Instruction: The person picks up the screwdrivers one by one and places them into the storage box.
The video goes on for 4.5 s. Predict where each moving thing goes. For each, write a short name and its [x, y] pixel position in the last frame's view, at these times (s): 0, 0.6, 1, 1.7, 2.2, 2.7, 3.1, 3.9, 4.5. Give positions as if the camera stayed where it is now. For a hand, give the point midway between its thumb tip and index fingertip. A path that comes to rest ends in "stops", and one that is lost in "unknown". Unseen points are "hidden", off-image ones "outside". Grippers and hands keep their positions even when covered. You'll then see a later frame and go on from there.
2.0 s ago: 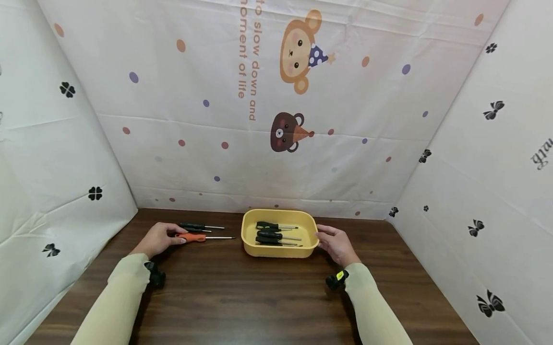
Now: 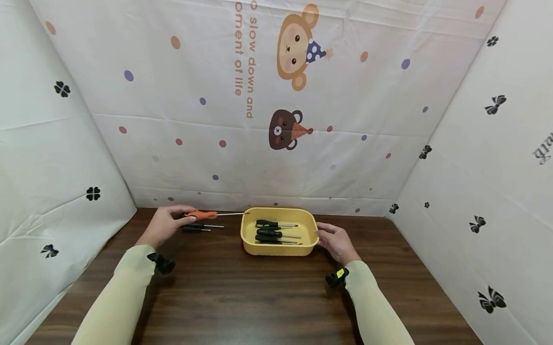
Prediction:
orange-handled screwdriver: [212, 215] [231, 214] [244, 217] [259, 217] [272, 222] [274, 223] [277, 225] stops
left hand: [197, 216] [217, 215] [231, 217] [248, 218] [259, 219] [266, 221] stops

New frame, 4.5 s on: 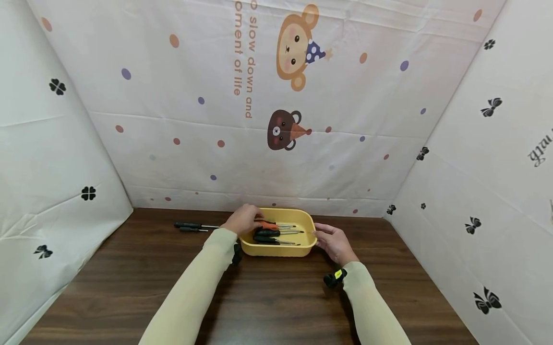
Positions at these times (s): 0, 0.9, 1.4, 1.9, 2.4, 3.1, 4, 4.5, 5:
short black screwdriver: [193, 230] [193, 230] [193, 230] [193, 230] [193, 230] [192, 230] [199, 224] [216, 226] [226, 228]
left hand: [264, 225] [234, 216] [208, 227] [191, 231] [188, 233] [185, 235] [193, 229] [208, 229] [221, 229]

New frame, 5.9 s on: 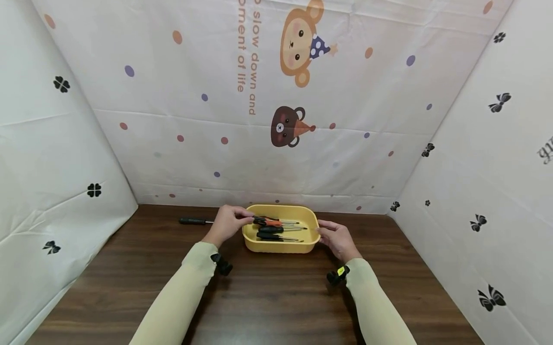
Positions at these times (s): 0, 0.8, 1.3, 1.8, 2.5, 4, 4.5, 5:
short black screwdriver: [261, 221] [270, 228] stops
left hand: [255, 219] [267, 228] [269, 229] [269, 230] [266, 232] [258, 218] [232, 217] [209, 219]

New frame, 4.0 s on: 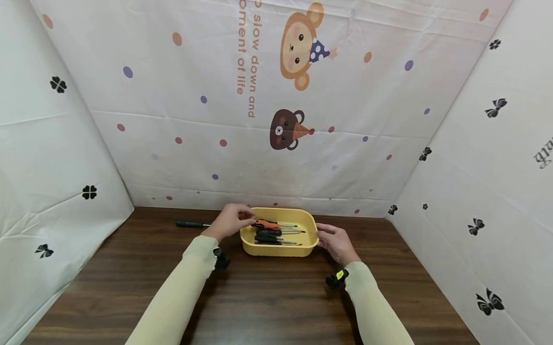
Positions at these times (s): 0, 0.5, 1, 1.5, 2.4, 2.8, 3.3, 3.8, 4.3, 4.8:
long black screwdriver: [197, 224] [197, 224] [197, 224] [197, 224] [199, 224] [199, 225] [199, 225] [201, 223] [204, 220] [212, 219]
left hand: [256, 221] [230, 220] [207, 222] [197, 222] [189, 227] [190, 227] [188, 225] [190, 224] [192, 221] [198, 218]

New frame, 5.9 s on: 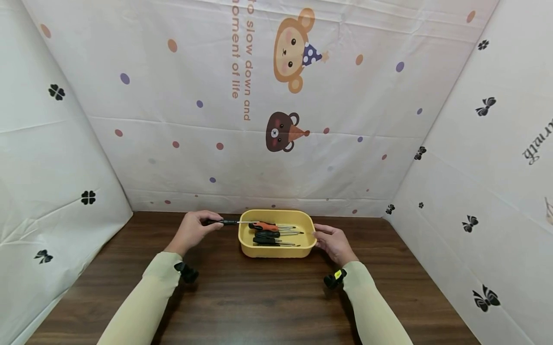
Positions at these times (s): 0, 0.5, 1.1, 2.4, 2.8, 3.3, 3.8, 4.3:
long black screwdriver: [232, 222] [244, 224] [258, 225] [274, 231] stops
left hand: [223, 224] [235, 226] [249, 226] [268, 232] stops

